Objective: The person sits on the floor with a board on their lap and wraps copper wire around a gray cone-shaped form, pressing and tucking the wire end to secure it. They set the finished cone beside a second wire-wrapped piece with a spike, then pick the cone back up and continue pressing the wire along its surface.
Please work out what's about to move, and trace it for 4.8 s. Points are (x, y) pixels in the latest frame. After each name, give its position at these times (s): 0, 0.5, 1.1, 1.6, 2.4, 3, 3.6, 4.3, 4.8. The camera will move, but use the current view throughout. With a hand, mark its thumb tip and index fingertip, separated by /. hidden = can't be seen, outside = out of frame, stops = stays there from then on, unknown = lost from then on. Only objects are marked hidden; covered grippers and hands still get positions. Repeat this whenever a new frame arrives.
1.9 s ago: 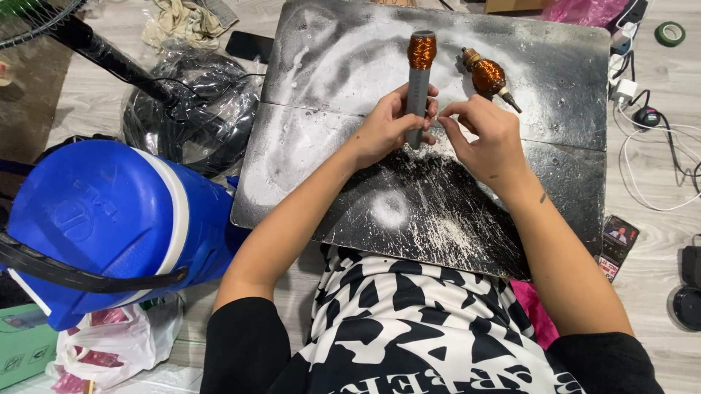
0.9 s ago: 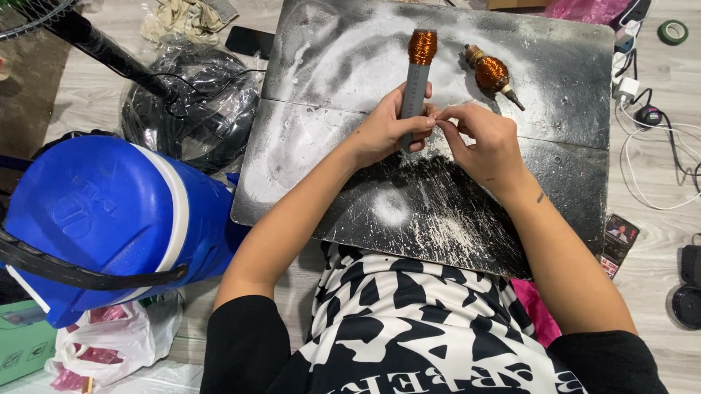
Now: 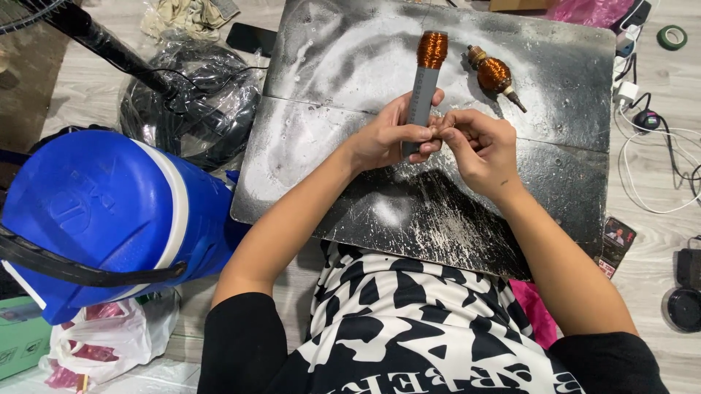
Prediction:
gray tube with copper wire coil: (423, 92) (419, 89) (417, 94) (422, 88) (440, 94) (441, 100) (437, 104) (441, 106) (441, 107)
left hand: (432, 133)/(440, 101) (429, 117)/(436, 96) (444, 134)/(436, 109) (438, 126)/(434, 106) (445, 123)/(455, 81) (448, 129)/(454, 95) (443, 129)/(449, 100) (445, 128)/(452, 105) (450, 129)/(456, 106)
right hand: (443, 126)/(439, 131) (448, 120)/(445, 124) (451, 129)/(453, 133) (454, 129)/(455, 132) (462, 122)/(464, 121) (462, 110)/(461, 115) (458, 113)/(455, 117) (465, 108)/(463, 111) (467, 111)/(464, 113)

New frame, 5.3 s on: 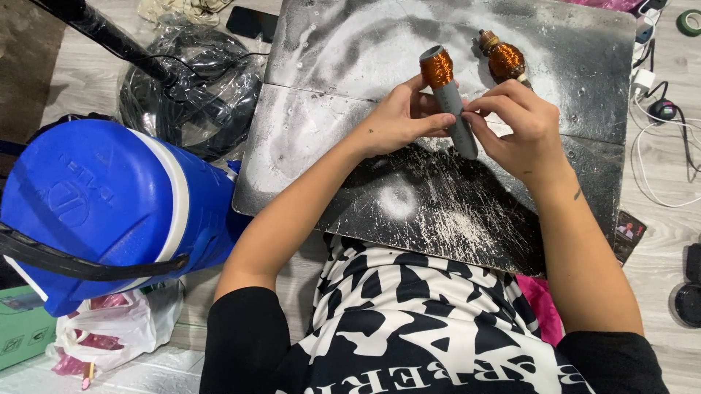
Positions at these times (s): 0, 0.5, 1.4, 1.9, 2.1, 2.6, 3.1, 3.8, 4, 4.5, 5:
gray tube with copper wire coil: (448, 100) (453, 103) (455, 95) (442, 75) (444, 76) (444, 83) (442, 81) (430, 65) (437, 70) (450, 76) (452, 109)
left hand: (450, 123)/(458, 84) (455, 124)/(464, 90) (455, 121)/(454, 81) (445, 97)/(442, 63) (446, 99)/(445, 64) (444, 101)/(450, 73) (446, 90)/(449, 59) (440, 80)/(435, 36) (438, 90)/(443, 38) (453, 104)/(459, 52) (459, 141)/(469, 102)
right hand: (470, 113)/(472, 106) (485, 93)/(483, 100) (436, 143)/(426, 147) (438, 134)/(425, 129) (438, 135)/(427, 131) (461, 108)/(454, 86) (491, 83)/(483, 67) (480, 98)/(475, 96) (483, 93)/(478, 92) (498, 87)/(489, 83) (501, 85)/(499, 80)

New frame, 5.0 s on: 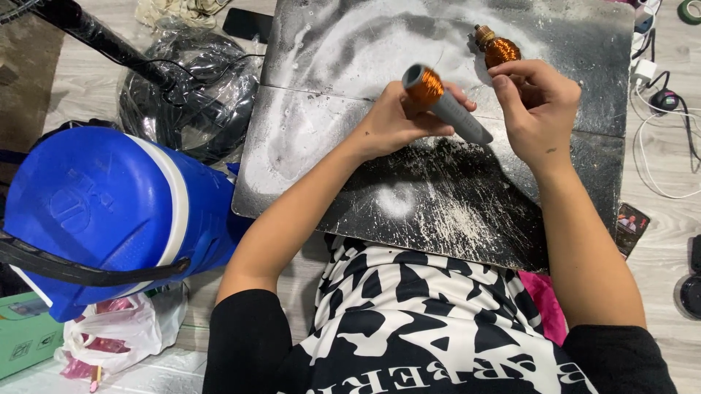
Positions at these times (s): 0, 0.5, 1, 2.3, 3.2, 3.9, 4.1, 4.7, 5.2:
gray tube with copper wire coil: (445, 105) (446, 111) (436, 82) (437, 115) (421, 82) (422, 85) (421, 89) (429, 103) (436, 91)
left hand: (453, 137)/(462, 98) (457, 135)/(457, 100) (451, 103)/(443, 70) (440, 137)/(446, 109) (435, 101)/(427, 72) (433, 104)/(426, 77) (433, 107)/(429, 78) (438, 127)/(436, 93) (443, 114)/(446, 82)
right hand: (494, 80)/(491, 74) (454, 101)/(437, 91) (428, 127)/(431, 134) (474, 89)/(464, 91) (432, 128)/(427, 129) (437, 124)/(438, 128) (446, 117)/(442, 125) (465, 86)/(451, 90) (442, 109)/(426, 104)

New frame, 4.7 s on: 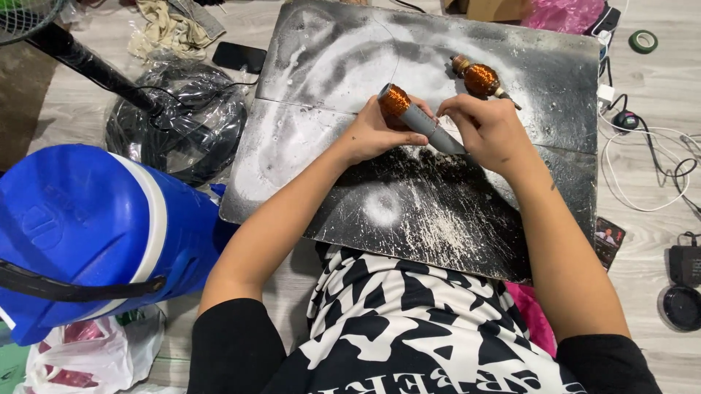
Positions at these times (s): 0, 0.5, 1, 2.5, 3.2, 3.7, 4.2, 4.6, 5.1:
gray tube with copper wire coil: (421, 123) (427, 112) (414, 108) (418, 120) (419, 122) (412, 99) (421, 104) (405, 117) (411, 97)
left hand: (429, 144)/(427, 114) (434, 132)/(436, 103) (426, 132)/(426, 106) (425, 144)/(428, 116) (425, 147)/(430, 119) (422, 126)/(422, 95) (428, 129)/(430, 102) (408, 141)/(416, 112) (418, 123)/(419, 91)
right hand: (453, 108)/(441, 111) (433, 128)/(418, 124) (457, 129)/(442, 124) (460, 126)/(446, 125) (462, 122)/(449, 125) (431, 159)/(419, 160) (428, 143)/(421, 143) (444, 130)/(430, 129) (415, 159)/(404, 157)

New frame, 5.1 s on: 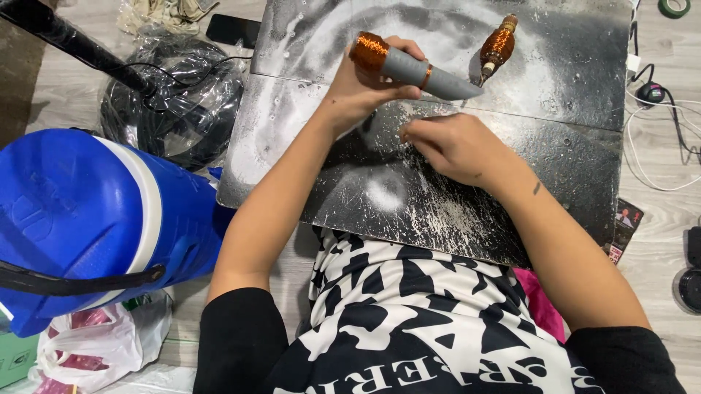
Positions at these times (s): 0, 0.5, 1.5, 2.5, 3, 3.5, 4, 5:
gray tube with copper wire coil: (413, 70) (412, 104) (417, 105) (426, 68) (425, 70) (423, 64) (436, 85) (414, 55)
left hand: (421, 99)/(421, 64) (416, 136)/(426, 100) (420, 138)/(433, 102) (424, 97)/(439, 25) (423, 96)/(440, 27) (426, 86)/(436, 22) (438, 111)/(453, 46) (409, 73)/(416, 19)
right hand: (417, 140)/(405, 138) (457, 96)/(442, 94) (454, 97)/(442, 92) (458, 88)/(458, 71) (467, 79)/(470, 67) (478, 67)/(481, 64) (483, 66)/(484, 64) (486, 71)/(476, 68)

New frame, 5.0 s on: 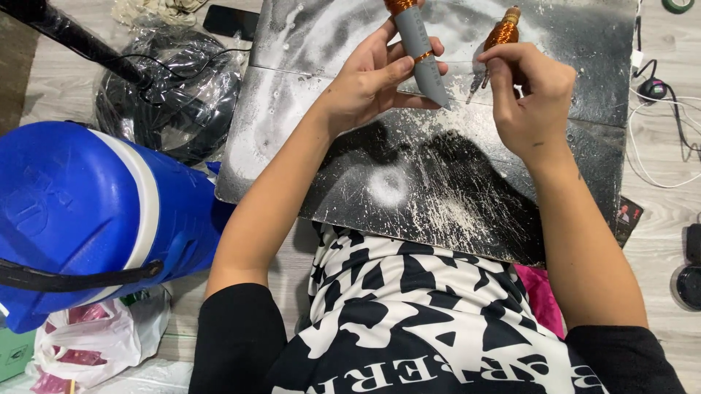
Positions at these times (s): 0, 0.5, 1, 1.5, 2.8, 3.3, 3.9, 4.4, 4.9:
gray tube with copper wire coil: (417, 46) (423, 46) (434, 52) (448, 62) (433, 57) (420, 42) (451, 85) (441, 59) (425, 45)
left hand: (413, 65)/(420, 9) (420, 69)/(428, 14) (432, 81)/(441, 41) (436, 92)/(448, 43) (438, 84)/(435, 33) (430, 65)/(422, 26) (450, 115)/(458, 65) (448, 90)/(442, 36) (438, 71)/(427, 30)
right hand: (491, 63)/(481, 60) (484, 61)/(485, 63) (451, 79)/(452, 73) (475, 70)/(474, 66) (441, 100)/(429, 86) (446, 97)/(436, 92) (491, 63)/(480, 62) (451, 94)/(446, 102) (450, 114)/(441, 109)

